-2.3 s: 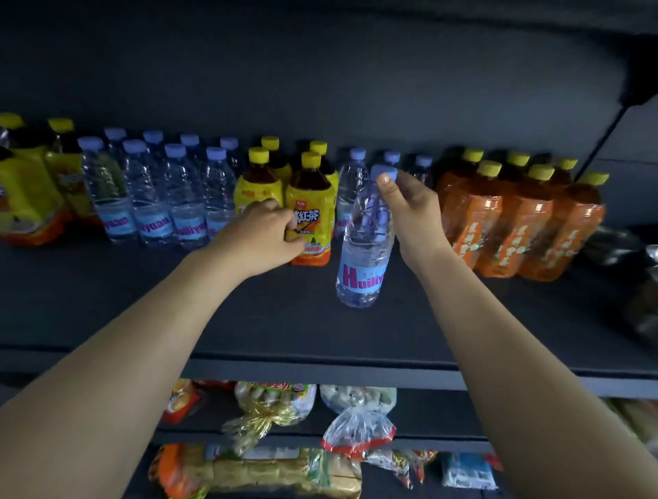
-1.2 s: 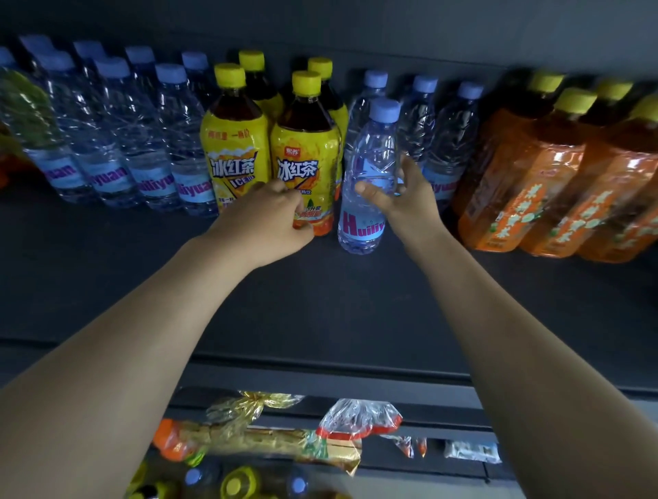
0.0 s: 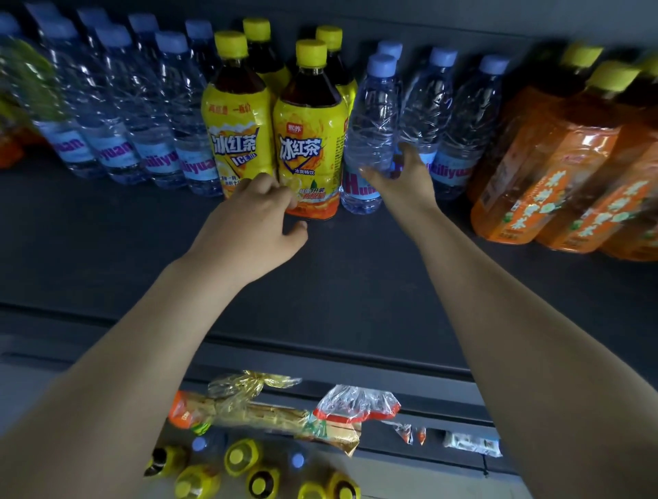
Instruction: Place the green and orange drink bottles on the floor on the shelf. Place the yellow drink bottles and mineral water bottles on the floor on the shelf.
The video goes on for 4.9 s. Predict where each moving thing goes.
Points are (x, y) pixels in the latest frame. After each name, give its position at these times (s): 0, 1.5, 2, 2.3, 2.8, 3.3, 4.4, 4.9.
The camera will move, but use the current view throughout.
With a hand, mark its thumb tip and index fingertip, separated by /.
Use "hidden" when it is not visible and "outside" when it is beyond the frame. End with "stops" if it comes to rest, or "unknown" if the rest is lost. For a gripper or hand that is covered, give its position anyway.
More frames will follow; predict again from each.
iced tea bottle with yellow label: (343, 488) (343, 488) (343, 488) (343, 488) (343, 488) (343, 488) (344, 491) outside
right hand: (362, 165)/(383, 149) outside outside outside outside outside/(348, 484) (346, 493)/(347, 481) outside

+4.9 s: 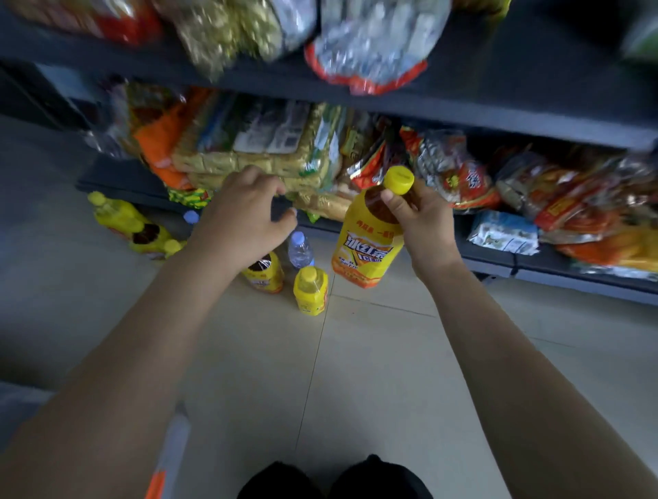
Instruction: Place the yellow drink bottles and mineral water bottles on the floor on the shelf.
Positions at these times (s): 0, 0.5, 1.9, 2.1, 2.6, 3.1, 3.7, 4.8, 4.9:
iced tea bottle with yellow label: (370, 231) hidden hidden hidden hidden hidden outside outside outside

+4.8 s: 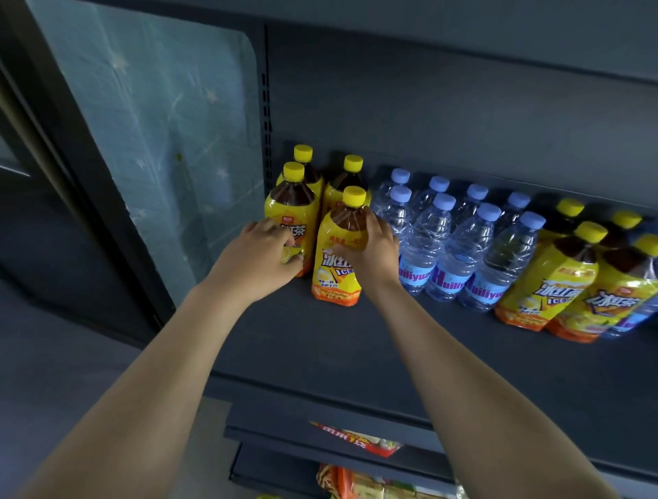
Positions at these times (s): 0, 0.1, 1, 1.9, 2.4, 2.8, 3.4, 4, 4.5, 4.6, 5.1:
iced tea bottle with yellow label: (341, 250) (341, 247) (342, 235) (353, 243) stops
left hand: (302, 250)/(292, 236) (300, 251)/(291, 238) (292, 262)/(286, 249) outside unknown
right hand: (332, 243)/(368, 204) (332, 239)/(369, 201) (340, 241)/(370, 211) outside outside unknown

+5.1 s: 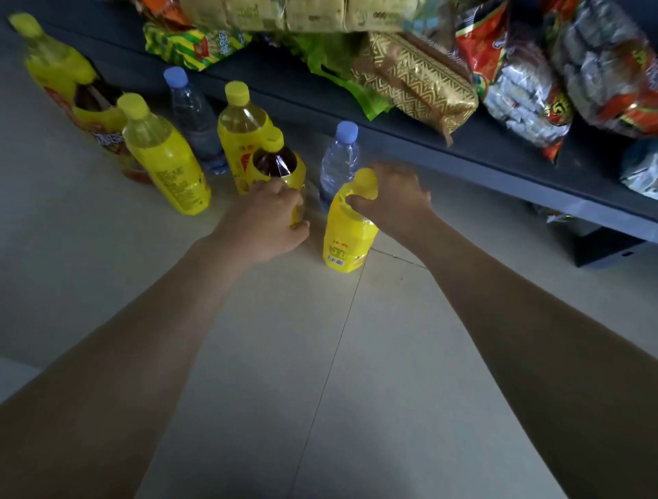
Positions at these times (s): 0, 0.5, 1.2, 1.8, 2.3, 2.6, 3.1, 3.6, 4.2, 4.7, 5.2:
yellow pear drink bottle: (351, 224) (352, 222) (444, 99) hidden hidden hidden hidden hidden hidden hidden hidden
left hand: (305, 222)/(294, 202) (303, 213)/(293, 194) outside unknown
right hand: (348, 194)/(367, 167) (347, 194)/(359, 175) outside unknown

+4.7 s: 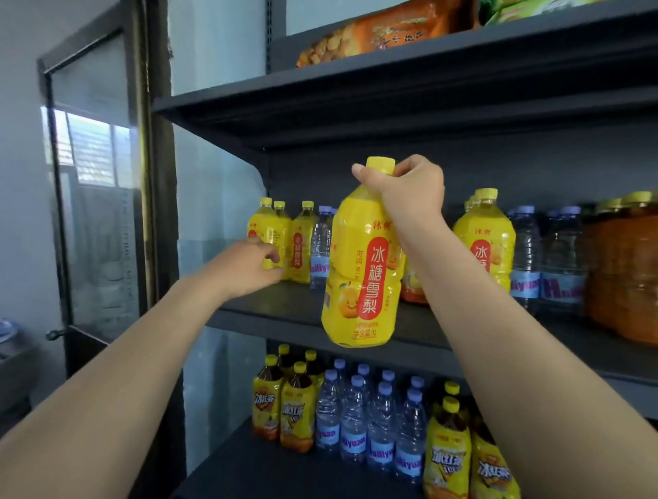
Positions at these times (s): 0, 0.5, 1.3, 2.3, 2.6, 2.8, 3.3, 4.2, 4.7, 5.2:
yellow pear drink bottle: (365, 257) (304, 248) (290, 248) stops
left hand: (284, 267)/(278, 257) (258, 279)/(262, 273) (255, 298)/(274, 289) (253, 297)/(273, 289) (254, 298)/(274, 289) (254, 299)/(273, 290) (261, 297)/(268, 293) (332, 334)/(316, 327) (325, 487)/(305, 445) outside
right hand: (355, 161)/(388, 174) (291, 177)/(321, 184) (277, 196)/(299, 202) (280, 238)/(301, 219) (283, 238)/(307, 218) (284, 238)/(309, 217) (299, 259)/(318, 246) (439, 336)/(452, 309) (476, 483)/(486, 433) outside

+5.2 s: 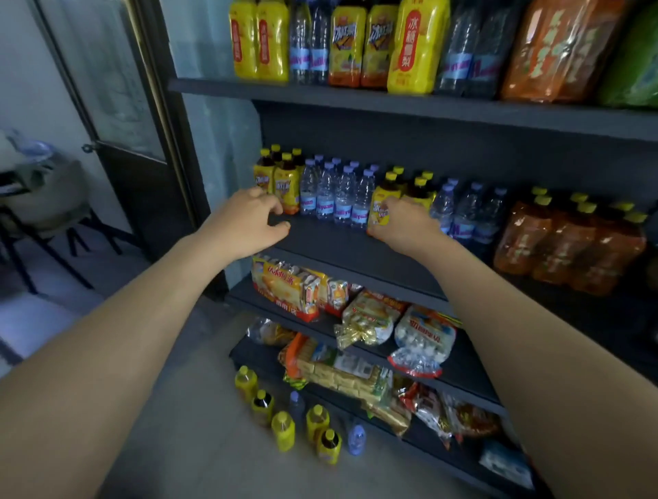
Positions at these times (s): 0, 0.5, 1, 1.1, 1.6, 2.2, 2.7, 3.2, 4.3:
clear water bottle with blue cap: (356, 439) (356, 439) (356, 439) (356, 439) (356, 439) (353, 437) (353, 436) (354, 419) (411, 298)
left hand: (291, 219)/(282, 205) (313, 335)/(303, 312) (294, 376)/(290, 357) (295, 385)/(290, 371) (320, 420)/(316, 408) (328, 422)/(327, 409) (332, 420)/(331, 407) (330, 403)/(329, 390) (336, 255)/(333, 236)
right hand: (369, 225)/(384, 210) (382, 330)/(389, 312) (347, 376)/(355, 356) (345, 386)/(353, 368) (353, 430)/(361, 418) (354, 435)/(359, 422) (352, 430)/(356, 421) (354, 410)/(359, 401) (435, 233)/(443, 221)

